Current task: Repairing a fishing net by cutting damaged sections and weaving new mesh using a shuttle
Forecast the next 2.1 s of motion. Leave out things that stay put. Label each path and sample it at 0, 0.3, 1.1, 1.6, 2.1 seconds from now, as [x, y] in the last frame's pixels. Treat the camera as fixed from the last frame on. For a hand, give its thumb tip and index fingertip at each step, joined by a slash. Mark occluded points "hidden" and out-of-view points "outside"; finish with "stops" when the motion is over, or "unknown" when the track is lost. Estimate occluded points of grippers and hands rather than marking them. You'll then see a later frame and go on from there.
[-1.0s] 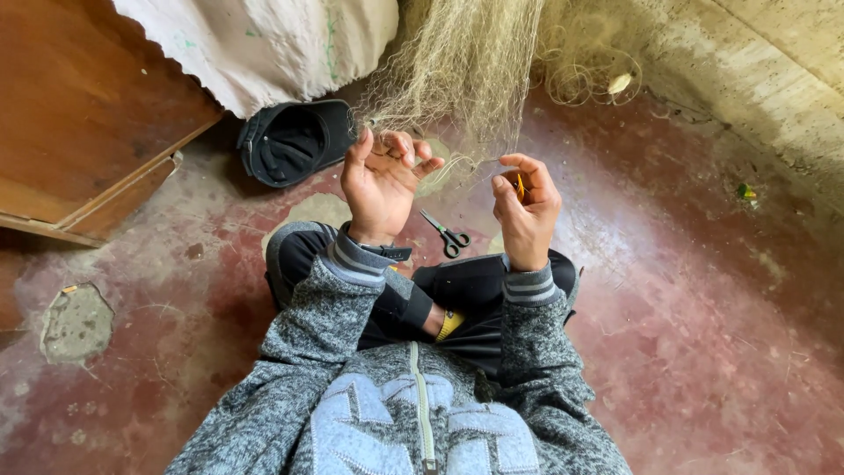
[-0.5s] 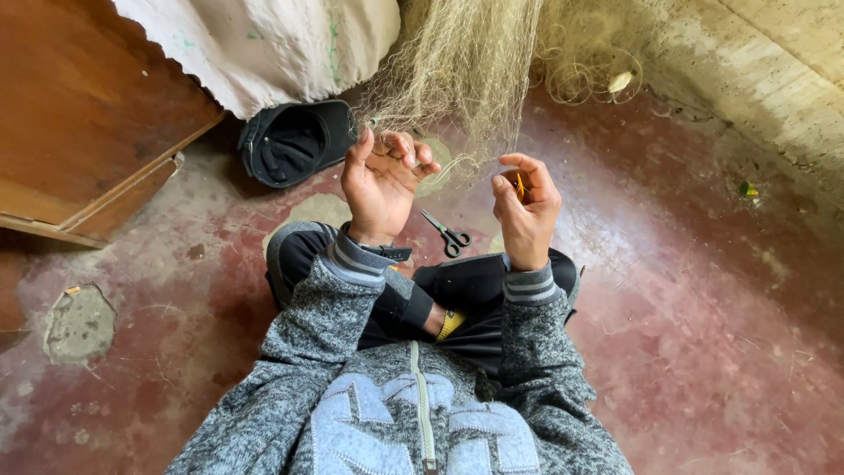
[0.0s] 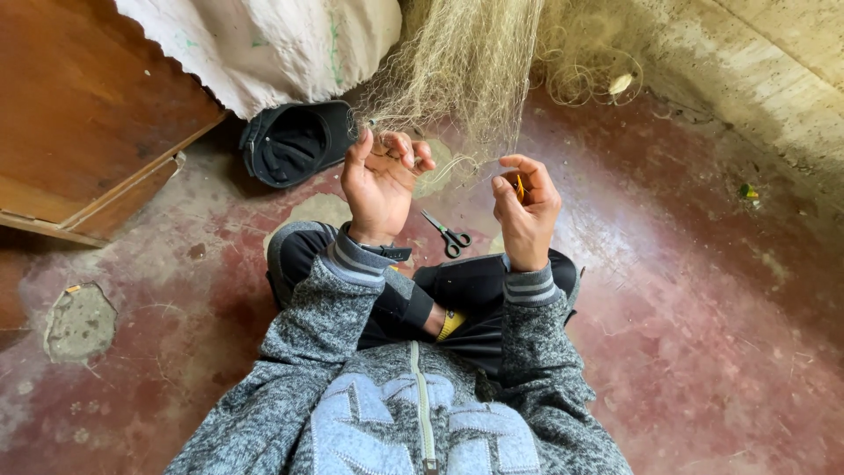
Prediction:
orange netting shuttle: [520, 187] [520, 188] [524, 177] [527, 180] [422, 96]
pale fishing net: [470, 69] [471, 69] [463, 72] [462, 69] [411, 56]
left hand: [365, 130]/[404, 150] [366, 131]/[406, 150] [385, 137]/[412, 159] [390, 140]/[405, 155] [401, 159]/[408, 123]
right hand: [499, 177]/[505, 161] [499, 178]/[505, 162] [503, 168]/[515, 147] [537, 169]/[528, 157] [434, 85]/[433, 78]

